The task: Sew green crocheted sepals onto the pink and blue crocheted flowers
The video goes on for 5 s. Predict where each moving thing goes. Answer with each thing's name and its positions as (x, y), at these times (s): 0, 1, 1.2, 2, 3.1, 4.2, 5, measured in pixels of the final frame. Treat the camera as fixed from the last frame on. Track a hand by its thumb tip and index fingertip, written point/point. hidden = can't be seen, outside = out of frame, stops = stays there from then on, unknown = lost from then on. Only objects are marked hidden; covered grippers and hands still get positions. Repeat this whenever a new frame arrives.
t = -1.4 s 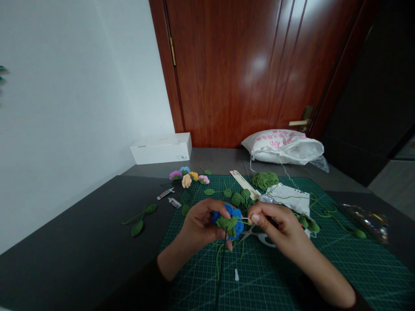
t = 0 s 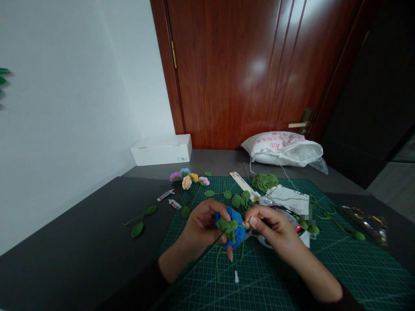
blue crocheted flower with green sepal and stem: (230, 228) (234, 240) (236, 242) (238, 245) (223, 216) stops
metal sewing needle with green yarn: (244, 224) hidden hidden (264, 197) (238, 216) stops
left hand: (231, 242)/(226, 221) (240, 254)/(239, 229) (240, 256)/(239, 232) (239, 258)/(241, 236) (226, 230)/(224, 218) stops
right hand: (248, 218)/(245, 229) (236, 229)/(239, 232) (238, 229)/(242, 234) (263, 198)/(260, 209) (257, 218)/(249, 221) (253, 218)/(246, 222) (257, 219)/(248, 224)

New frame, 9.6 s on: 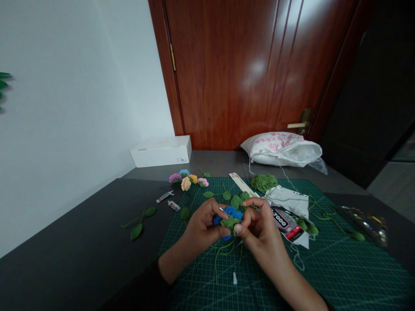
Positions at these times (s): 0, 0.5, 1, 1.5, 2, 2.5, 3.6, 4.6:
blue crocheted flower with green sepal and stem: (230, 222) (240, 243) (241, 250) (243, 259) (243, 258) (226, 220) (221, 211) (226, 222)
metal sewing needle with green yarn: (224, 211) (233, 222) (245, 236) (262, 206) (269, 207) (237, 210) (235, 214) (237, 218)
left hand: (233, 236)/(223, 222) (239, 249)/(238, 241) (239, 255)/(238, 244) (242, 264)/(242, 251) (242, 265)/(242, 249) (224, 229)/(224, 215) (219, 219)/(218, 212) (221, 228)/(225, 223)
right hand: (237, 222)/(239, 211) (244, 215)/(246, 227) (246, 219)/(239, 224) (260, 202)/(256, 219) (269, 195)/(264, 210) (249, 215)/(245, 216) (251, 219)/(243, 221) (250, 216)/(242, 219)

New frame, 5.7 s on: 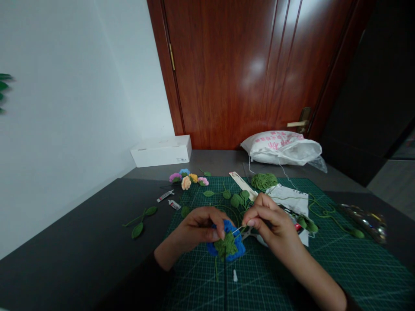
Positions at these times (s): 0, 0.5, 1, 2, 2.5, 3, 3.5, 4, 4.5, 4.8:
blue crocheted flower with green sepal and stem: (226, 243) (226, 249) (227, 246) (225, 242) (225, 242) (224, 244) (224, 246) (226, 231) (229, 233) (230, 235)
metal sewing needle with green yarn: (238, 230) (237, 234) (238, 236) (239, 231) (240, 231) (237, 233) (237, 234) (233, 225) (219, 234) (221, 233)
left hand: (221, 237)/(221, 240) (220, 241)/(219, 242) (221, 239)/(221, 238) (220, 234)/(218, 233) (218, 234)/(218, 235) (218, 234)/(215, 237) (219, 234)/(217, 237) (225, 223)/(223, 225) (227, 225)/(224, 227) (229, 225)/(225, 227)
right hand: (247, 215)/(243, 226) (244, 218)/(241, 230) (238, 222)/(240, 233) (242, 219)/(237, 230) (244, 219)/(236, 230) (236, 223)/(237, 233) (238, 224)/(237, 234) (241, 221)/(235, 224) (255, 204)/(247, 205) (240, 223)/(235, 224)

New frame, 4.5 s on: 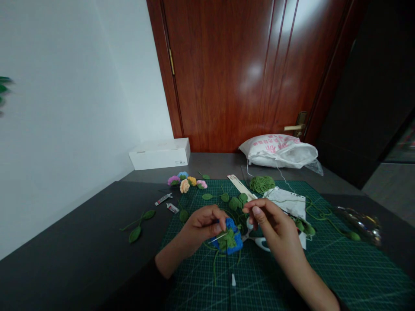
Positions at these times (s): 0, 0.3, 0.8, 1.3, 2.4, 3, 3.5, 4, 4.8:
blue crocheted flower with green sepal and stem: (228, 237) (228, 238) (232, 240) (230, 235) (219, 211) stops
metal sewing needle with green yarn: (218, 238) (220, 236) (251, 227) (267, 206) (231, 217) (231, 217) (231, 215) (232, 217) (231, 220)
left hand: (225, 229)/(222, 230) (227, 229)/(224, 231) (235, 232)/(233, 235) (230, 227)/(230, 230) (220, 211)/(220, 205) (219, 210)/(219, 204) (218, 210)/(219, 204) (221, 213)/(222, 207) (218, 210)/(218, 208)
right hand: (253, 207)/(246, 209) (239, 227)/(234, 227) (250, 212)/(248, 225) (263, 201)/(261, 217) (241, 222)/(235, 223) (242, 222)/(236, 224) (244, 223)/(236, 225) (243, 221)/(235, 224) (235, 223)/(230, 226)

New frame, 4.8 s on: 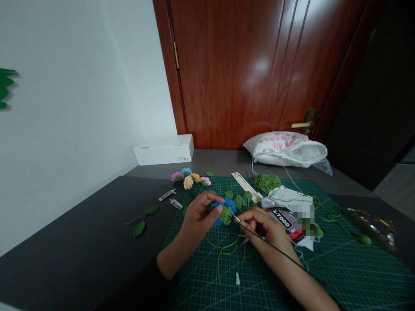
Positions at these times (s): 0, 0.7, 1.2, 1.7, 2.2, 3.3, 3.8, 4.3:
left hand: (223, 208)/(223, 206) (219, 212)/(223, 207) (224, 215)/(227, 209) (225, 217)/(225, 210) (223, 213)/(223, 216) (221, 212)/(223, 212) (223, 213)/(225, 215) (225, 211)/(224, 214)
right hand: (240, 221)/(236, 224) (244, 226)/(237, 230) (243, 223)/(238, 229) (248, 222)/(239, 223) (248, 218)/(240, 223) (248, 221)/(238, 222) (249, 218)/(240, 220) (249, 217)/(240, 220)

